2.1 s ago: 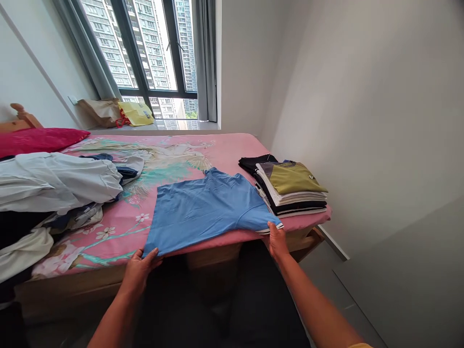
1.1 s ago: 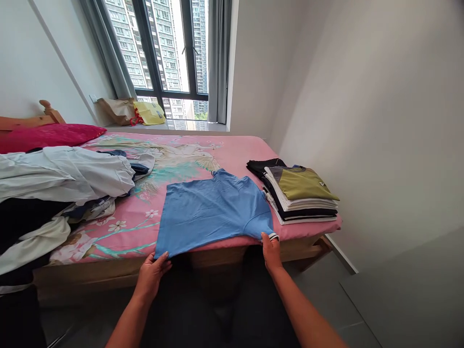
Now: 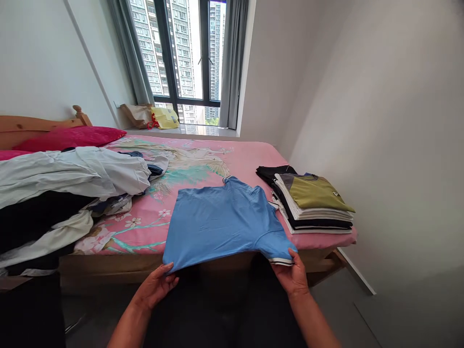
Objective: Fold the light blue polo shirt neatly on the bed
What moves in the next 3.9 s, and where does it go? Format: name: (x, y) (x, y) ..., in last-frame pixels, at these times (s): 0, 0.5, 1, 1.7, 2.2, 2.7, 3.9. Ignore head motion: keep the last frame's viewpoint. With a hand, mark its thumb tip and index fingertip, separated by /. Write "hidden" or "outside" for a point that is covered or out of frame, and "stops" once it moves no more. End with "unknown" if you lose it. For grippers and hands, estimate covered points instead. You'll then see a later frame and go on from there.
light blue polo shirt: (221, 221) (227, 234) (242, 265) (216, 191) (217, 209) (218, 215) (210, 226)

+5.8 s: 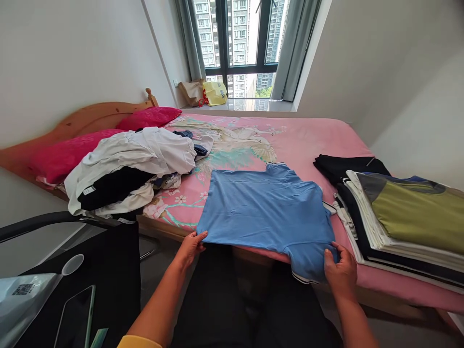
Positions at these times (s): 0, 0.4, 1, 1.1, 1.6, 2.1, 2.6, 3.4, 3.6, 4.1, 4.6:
light blue polo shirt: (265, 213) (251, 206) (249, 199) (249, 198) (248, 197) (259, 207) (259, 208) (257, 201) (256, 209) (266, 212) (256, 215)
left hand: (208, 229)/(205, 234) (202, 232)/(197, 232) (291, 219)/(286, 217) (316, 220)/(310, 215) (314, 216)/(314, 215) (325, 178)/(328, 179) (314, 177)/(317, 178) (281, 217)/(282, 209) (222, 225)/(215, 216) (212, 232)/(210, 236) (198, 230)/(193, 228)
right hand: (329, 251)/(333, 242) (330, 235)/(337, 232) (329, 235)/(326, 229) (325, 237)/(320, 228) (335, 215)/(333, 214) (338, 221)/(334, 217) (332, 220)/(330, 219) (350, 225)/(354, 222) (328, 239)/(330, 244) (333, 251)/(330, 253) (317, 272)/(311, 272)

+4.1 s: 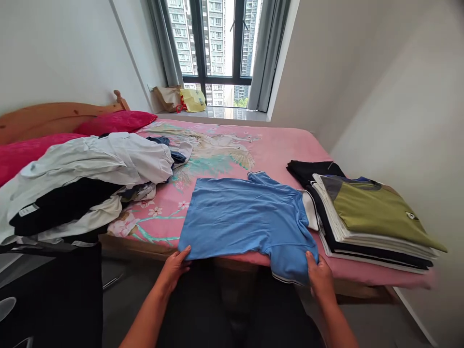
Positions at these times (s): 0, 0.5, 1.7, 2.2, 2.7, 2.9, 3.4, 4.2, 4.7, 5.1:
light blue polo shirt: (246, 218) (237, 222) (237, 238) (230, 230) (229, 220) (226, 222) (226, 222) (232, 221) stops
left hand: (191, 246)/(189, 250) (175, 246)/(170, 244) unknown
right hand: (306, 250)/(304, 252) (294, 272)/(289, 273) (197, 183)/(199, 181) (199, 171)/(201, 171) (194, 202)/(192, 197) (217, 199)/(214, 196) (269, 190)/(269, 186) (262, 188)/(260, 186) (262, 187)/(260, 184) (269, 178)/(272, 180)

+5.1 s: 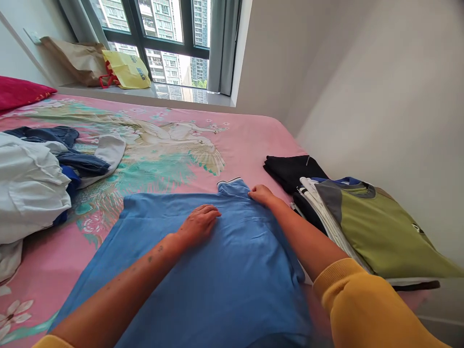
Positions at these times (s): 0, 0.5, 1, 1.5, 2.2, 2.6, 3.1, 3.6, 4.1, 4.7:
light blue polo shirt: (199, 269) (193, 264) (192, 276) (192, 276) (192, 276) (198, 286) (205, 298) (202, 301) (203, 295) (196, 313)
left hand: (217, 218)/(222, 216) (240, 213)/(238, 200) (244, 228)/(246, 214) (225, 275)/(222, 246) (139, 347)/(137, 303) outside outside outside outside outside
right hand: (248, 189)/(252, 191) (243, 200)/(243, 191) (270, 233)/(266, 216) (255, 262)/(258, 235) (289, 335)/(285, 297) outside outside outside outside outside

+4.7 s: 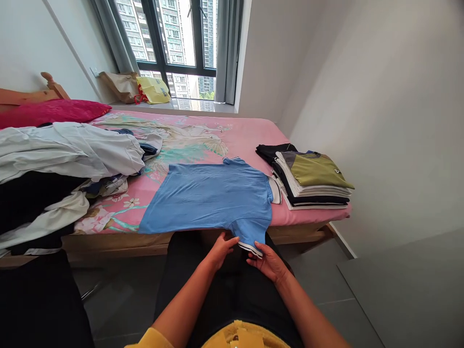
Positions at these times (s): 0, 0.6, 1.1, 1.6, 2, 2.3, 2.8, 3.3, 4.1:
light blue polo shirt: (212, 197) (213, 197) (216, 198) (214, 199) (214, 198) (212, 196) (209, 180) (211, 185) (216, 187)
left hand: (238, 237)/(234, 231) (240, 235)/(236, 236) (195, 230)/(200, 232) (149, 237)/(133, 230) (150, 233)/(153, 227) (150, 226)/(149, 221) (157, 186)/(154, 183) (160, 195)/(157, 194) unknown
right hand: (254, 243)/(253, 245) (249, 251)/(243, 240) (251, 239)/(248, 241) (250, 241)/(248, 243) (250, 239)/(248, 242) (256, 232)/(252, 238) (248, 174)/(247, 184) (263, 197)/(265, 200) (259, 200)/(262, 203)

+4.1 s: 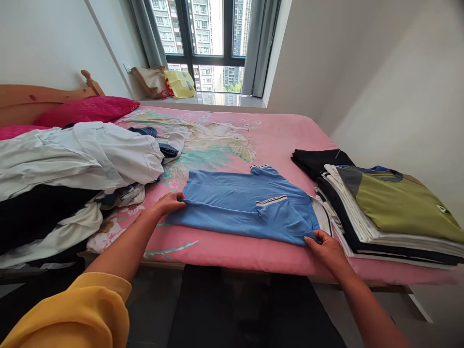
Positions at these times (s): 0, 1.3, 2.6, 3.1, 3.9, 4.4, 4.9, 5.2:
light blue polo shirt: (243, 205) (240, 201) (242, 202) (242, 202) (243, 209) (245, 226) (244, 222) (244, 222)
right hand: (305, 236)/(307, 238) (316, 232)/(317, 231) (285, 225)/(276, 219) (270, 219)/(276, 204) (318, 243)/(299, 231) (301, 262)/(289, 245) (284, 235)/(280, 224) (255, 217)/(249, 212)

